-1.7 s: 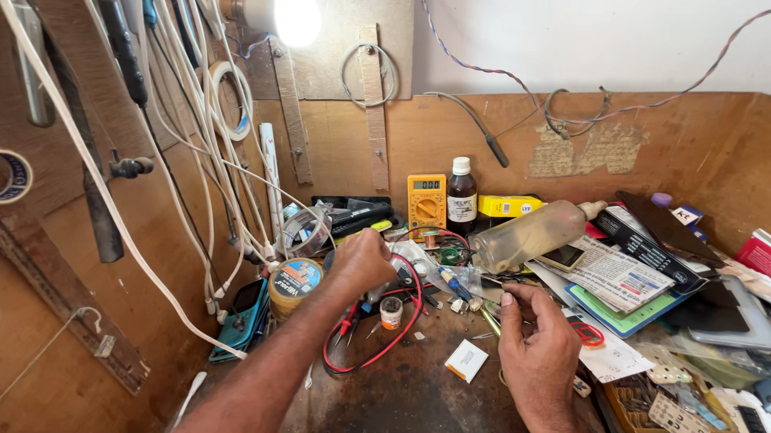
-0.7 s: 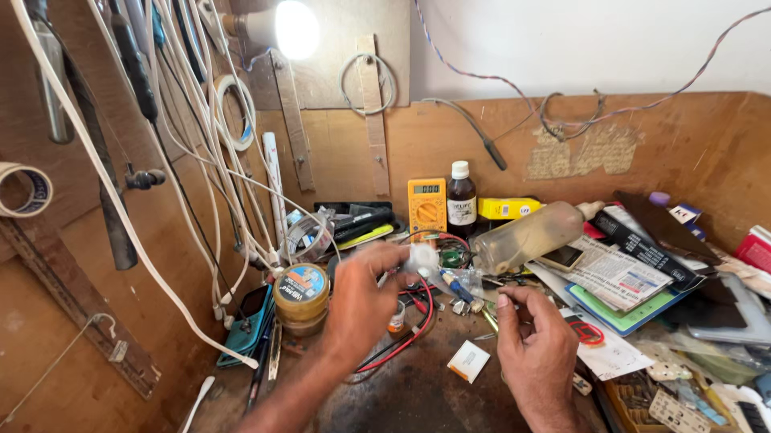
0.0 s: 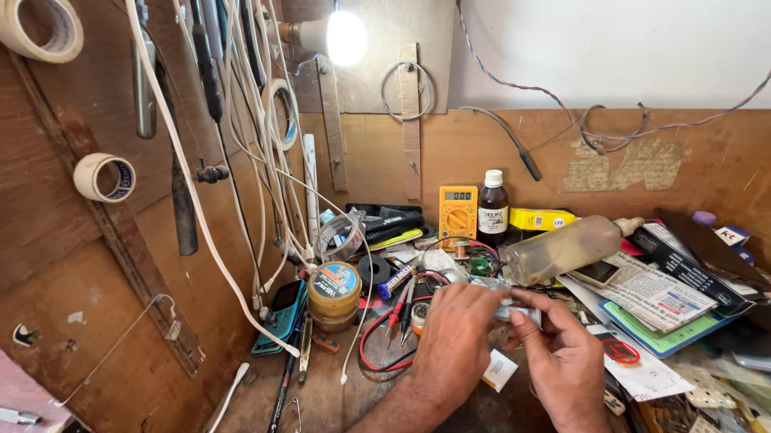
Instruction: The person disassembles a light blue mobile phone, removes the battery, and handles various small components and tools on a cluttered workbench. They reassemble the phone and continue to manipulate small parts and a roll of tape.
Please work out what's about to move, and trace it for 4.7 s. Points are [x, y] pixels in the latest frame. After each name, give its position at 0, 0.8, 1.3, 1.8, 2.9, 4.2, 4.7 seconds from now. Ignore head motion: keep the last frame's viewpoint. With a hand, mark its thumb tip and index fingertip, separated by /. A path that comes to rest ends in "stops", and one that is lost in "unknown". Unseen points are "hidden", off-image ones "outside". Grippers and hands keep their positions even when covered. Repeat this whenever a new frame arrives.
light blue syringe tube: [518, 313] [467, 293] [477, 297] [414, 240] [446, 245] [303, 299] [295, 309]
dark blue flux paste tube: [395, 279] [395, 279] [395, 279] hidden hidden hidden [301, 326]
left hand: [486, 321]/[502, 285] [438, 284]/[435, 274] [451, 290]/[450, 283] [416, 254]/[407, 241] [440, 277]/[429, 271] [308, 323]/[286, 299] [319, 337]/[284, 296]
right hand: [514, 315]/[516, 292] [561, 293]/[509, 292] [520, 316]/[510, 300] [523, 310]/[508, 300] [520, 310]/[503, 306] [518, 310]/[501, 307] [603, 296]/[568, 295]

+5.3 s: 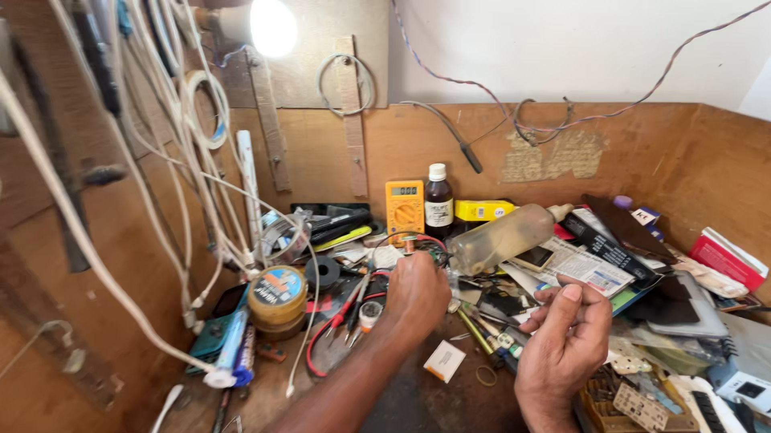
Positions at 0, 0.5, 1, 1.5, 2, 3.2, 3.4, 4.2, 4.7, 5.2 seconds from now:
blue-handled screwdriver: [422, 288] [417, 289] [417, 345] [425, 315] [431, 322] [412, 315] [408, 311] [395, 318] [391, 331] [387, 345]
dark blue-handled screwdriver: hidden hidden [488, 338] [494, 352] [486, 345] [420, 358] [415, 359] [405, 379] hidden hidden
thin yellow-green screwdriver: [475, 332] [475, 332] [471, 332] [416, 312] [424, 325] [403, 315] [399, 309] [386, 326] [389, 321] [381, 342]
translucent plastic squeeze bottle: [502, 238] [502, 238] [502, 238] [502, 238] [502, 238] [539, 190] [548, 192] [549, 193] stops
left hand: [442, 273]/[432, 282] [424, 264]/[418, 262] [434, 323]/[437, 324] [437, 320]/[438, 327] [452, 318]/[447, 334] [423, 317]/[431, 321] [420, 315]/[421, 322] [413, 316]/[414, 328] [405, 314]/[416, 342] [407, 343]/[389, 322]
right hand: [571, 287]/[561, 281] [495, 295]/[498, 296] [481, 351]/[500, 354] [503, 347]/[517, 352] [480, 361]/[503, 359] [527, 192]/[576, 190] [535, 192]/[584, 191] [537, 191]/[597, 174] [445, 350]/[451, 331] [497, 292]/[509, 298]

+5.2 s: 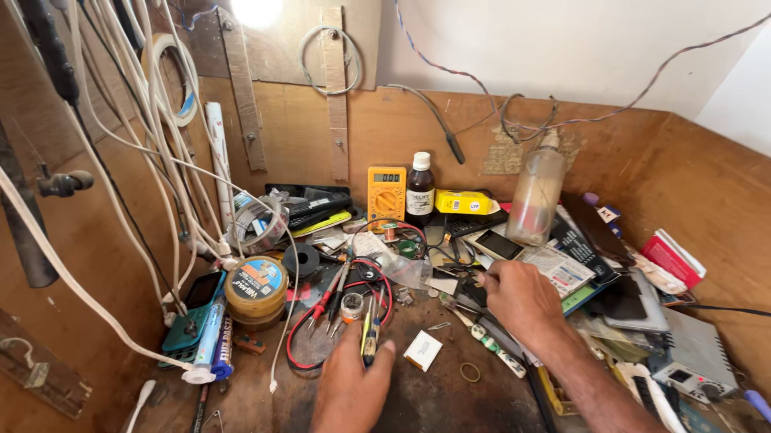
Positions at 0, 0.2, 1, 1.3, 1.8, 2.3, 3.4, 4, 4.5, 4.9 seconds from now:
blue-handled screwdriver: [373, 337] [378, 328] [352, 351] stops
thin yellow-green screwdriver: [366, 333] [373, 318] hidden hidden hidden hidden hidden hidden hidden hidden
black phone battery: [473, 293] [470, 288] [427, 326] [427, 332] [427, 342] hidden hidden hidden [431, 334] [438, 324]
left hand: [393, 334]/[374, 312] [376, 351]/[359, 334] [400, 308]/[418, 292] [404, 319]/[432, 304] [390, 329]/[411, 311] [399, 332]/[416, 309] [420, 329]/[440, 318] [416, 309]/[436, 295] [402, 311]/[421, 299] [409, 303]/[422, 289]
right hand: [480, 281]/[491, 288] [471, 298]/[491, 293] [477, 277]/[475, 268] [432, 270]/[452, 261] [466, 253]/[495, 226] [426, 272]/[454, 245] [439, 270]/[478, 232] [446, 272]/[478, 237] [437, 257]/[461, 221] [471, 239]/[499, 208]

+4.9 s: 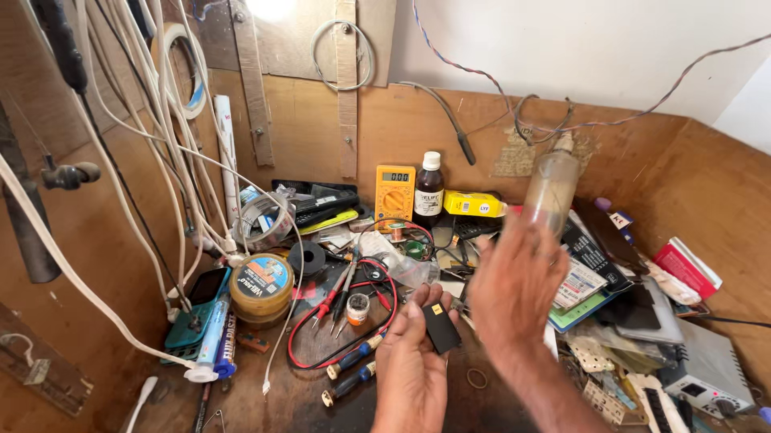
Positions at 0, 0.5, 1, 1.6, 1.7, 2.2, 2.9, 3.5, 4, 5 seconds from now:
black phone battery: [441, 327] [427, 332] [430, 343] [434, 359] [434, 362] [439, 366] [445, 370] [432, 333] [490, 332] [497, 318]
small clear plastic bag: [416, 272] [416, 272] [416, 272] [416, 272] [416, 272] [416, 272] [416, 272] [416, 272] [424, 273] [436, 299]
left hand: [413, 305]/[426, 290] [399, 316]/[414, 301] [403, 301]/[452, 279] [410, 308]/[456, 287] [409, 310]/[458, 286] [405, 315]/[450, 297] [403, 323]/[456, 316] [381, 291]/[438, 283] [410, 260]/[414, 254] [448, 281]/[439, 277]
right hand: [480, 241]/[510, 210] [489, 245]/[519, 230] [425, 273]/[455, 232] [425, 279]/[457, 235] [430, 274]/[460, 240] [421, 277]/[448, 231] [441, 260]/[453, 219] [430, 342]/[436, 320] [509, 326]/[493, 325] [500, 316]/[501, 304]

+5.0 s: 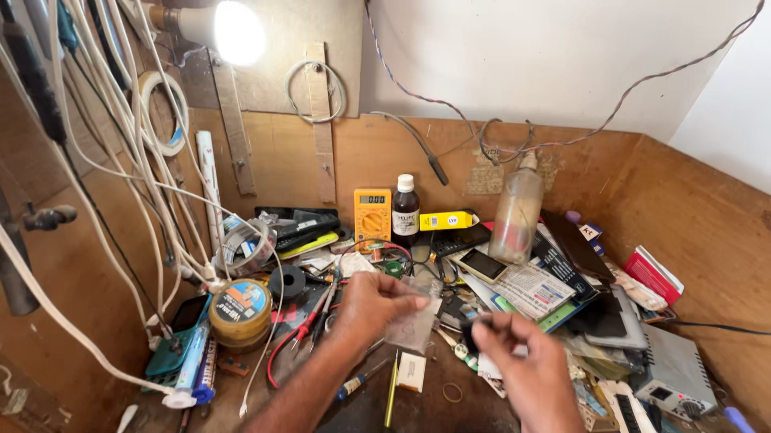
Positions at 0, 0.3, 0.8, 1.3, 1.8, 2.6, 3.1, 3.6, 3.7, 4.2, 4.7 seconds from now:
black phone battery: [472, 336] [453, 297] [450, 313] [445, 321] [462, 302] [450, 313] [446, 322] [415, 332] [415, 334] [437, 344] [441, 338]
small clear plastic bag: [414, 320] [432, 350] [430, 358] [423, 363] [424, 349] [421, 353] [420, 353] [417, 325] [426, 323] [434, 334] [432, 332]
left hand: [424, 303]/[416, 298] [445, 338]/[435, 315] [444, 343]/[435, 322] [427, 315]/[430, 320] [417, 311]/[423, 317] [415, 309]/[421, 323] [416, 312]/[423, 325] [413, 294]/[424, 304] [414, 294]/[425, 301] [429, 325]/[429, 317] [416, 314]/[426, 306]
right hand: [474, 333]/[476, 322] [468, 295]/[471, 283] [468, 308]/[467, 304] [458, 317]/[459, 305] [483, 296]/[481, 285] [466, 310]/[460, 290] [460, 315]/[463, 300] [437, 323]/[446, 298] [424, 338]/[427, 306] [440, 323]/[439, 314] [441, 334]/[438, 319]

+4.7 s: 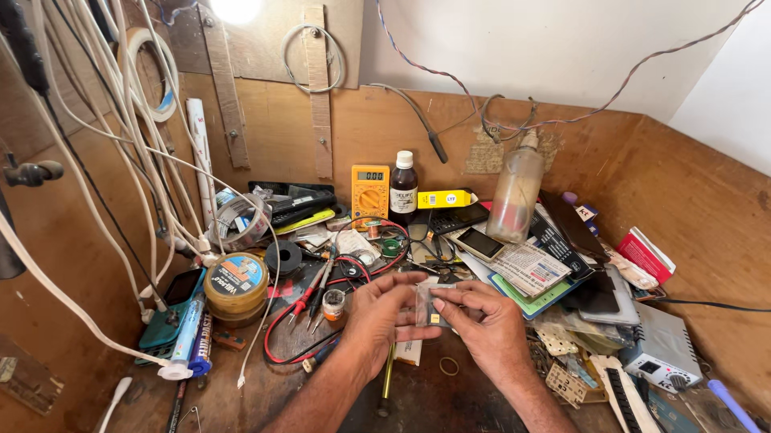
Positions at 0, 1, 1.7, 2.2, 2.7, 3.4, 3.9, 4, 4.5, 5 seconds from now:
black phone battery: [438, 310] [450, 317] [609, 322] [589, 329] [585, 327] [525, 325] hidden hidden hidden hidden
small clear plastic bag: [431, 303] [455, 307] [614, 315] [591, 322] [589, 321] [528, 320] hidden hidden hidden hidden
green and blue Jio package: [536, 297] [536, 297] [536, 297] [555, 274] [569, 242] [452, 287] [413, 290] [421, 290] [413, 297] [421, 317]
folded newspaper: [529, 268] [529, 268] [529, 268] [547, 249] [564, 222] [531, 292] stops
left hand: [414, 287]/[424, 280] [453, 291]/[455, 283] [517, 295]/[495, 289] [522, 256]/[514, 258] [528, 213]/[524, 216] [414, 295]/[410, 277] [376, 300]/[372, 297] [387, 306]/[380, 302] [393, 302]/[394, 279] [413, 297]/[391, 289]
right hand: [439, 307]/[436, 292] [457, 305]/[452, 298] [634, 320]/[628, 319] [611, 326]/[602, 323] [607, 325]/[601, 324] [547, 325]/[546, 301] [461, 292]/[444, 306] [446, 282]/[436, 300] [455, 284]/[444, 299] [481, 276]/[465, 287]

